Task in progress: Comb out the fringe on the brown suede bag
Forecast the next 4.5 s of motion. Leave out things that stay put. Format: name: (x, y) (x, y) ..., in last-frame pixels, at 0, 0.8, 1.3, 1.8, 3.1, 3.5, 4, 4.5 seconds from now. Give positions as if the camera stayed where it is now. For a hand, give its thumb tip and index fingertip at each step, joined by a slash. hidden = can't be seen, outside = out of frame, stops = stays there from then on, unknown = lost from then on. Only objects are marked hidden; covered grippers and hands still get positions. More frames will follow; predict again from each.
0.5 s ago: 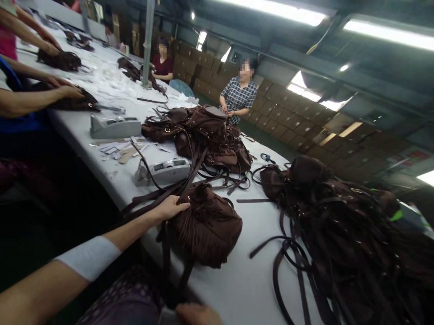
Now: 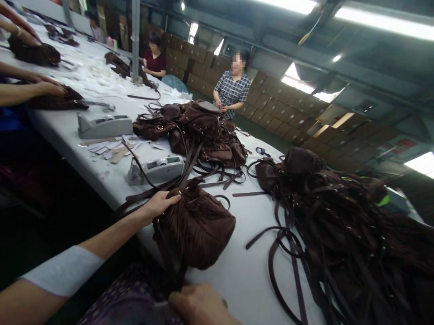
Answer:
brown suede fringe bag: (197, 227) (195, 231) (197, 243) (195, 252) (176, 261) (187, 262) (189, 241) (188, 217)
small pale comb: (186, 286) (214, 253) (233, 253) (229, 254) (224, 234) (234, 245) (180, 285) (197, 283)
left hand: (185, 198)/(184, 205) (196, 234)/(197, 231) (207, 200)/(205, 202) (195, 219)/(198, 208) (210, 234)/(199, 244) (206, 227)/(192, 234) (211, 209)/(195, 218) (205, 191)/(199, 197)
right hand: (186, 304)/(180, 297) (221, 266)/(214, 259) (244, 270)/(236, 253) (217, 256)/(234, 239) (216, 235)/(213, 227) (242, 253)/(236, 241) (197, 299)/(182, 273) (222, 294)/(212, 267)

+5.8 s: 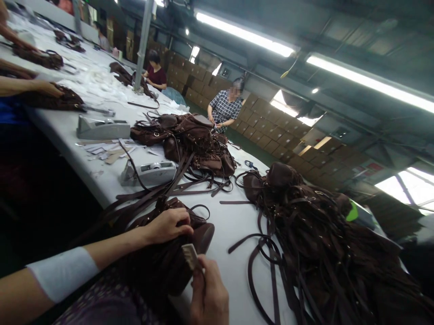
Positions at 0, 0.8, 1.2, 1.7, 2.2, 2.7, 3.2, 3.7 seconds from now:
brown suede fringe bag: (173, 253) (176, 244) (173, 260) (169, 256) (169, 281) (153, 297) (143, 265) (133, 267)
small pale comb: (191, 258) (207, 243) (220, 249) (215, 251) (219, 255) (184, 272) (150, 313) outside
left hand: (191, 225)/(186, 226) (159, 254)/(157, 265) (189, 248)/(190, 240) (189, 253)/(188, 258) (199, 255)/(190, 251) (198, 253)/(190, 256) (189, 225)/(178, 232) (183, 209)/(171, 212)
right hand: (199, 267)/(192, 256) (201, 246)/(203, 243) (206, 255)/(210, 249) (202, 258)/(207, 252) (205, 261)/(210, 253) (217, 285)/(194, 261) outside/(152, 304) (208, 314)/(197, 290)

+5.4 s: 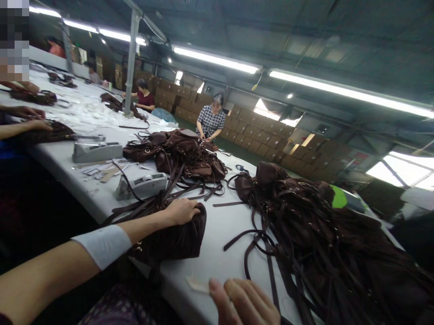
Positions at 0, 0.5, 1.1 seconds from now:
brown suede fringe bag: (173, 235) (174, 240) (178, 226)
small pale comb: (199, 285) (167, 280) hidden
right hand: (215, 285)/(204, 275) (174, 291)/(169, 284) unknown

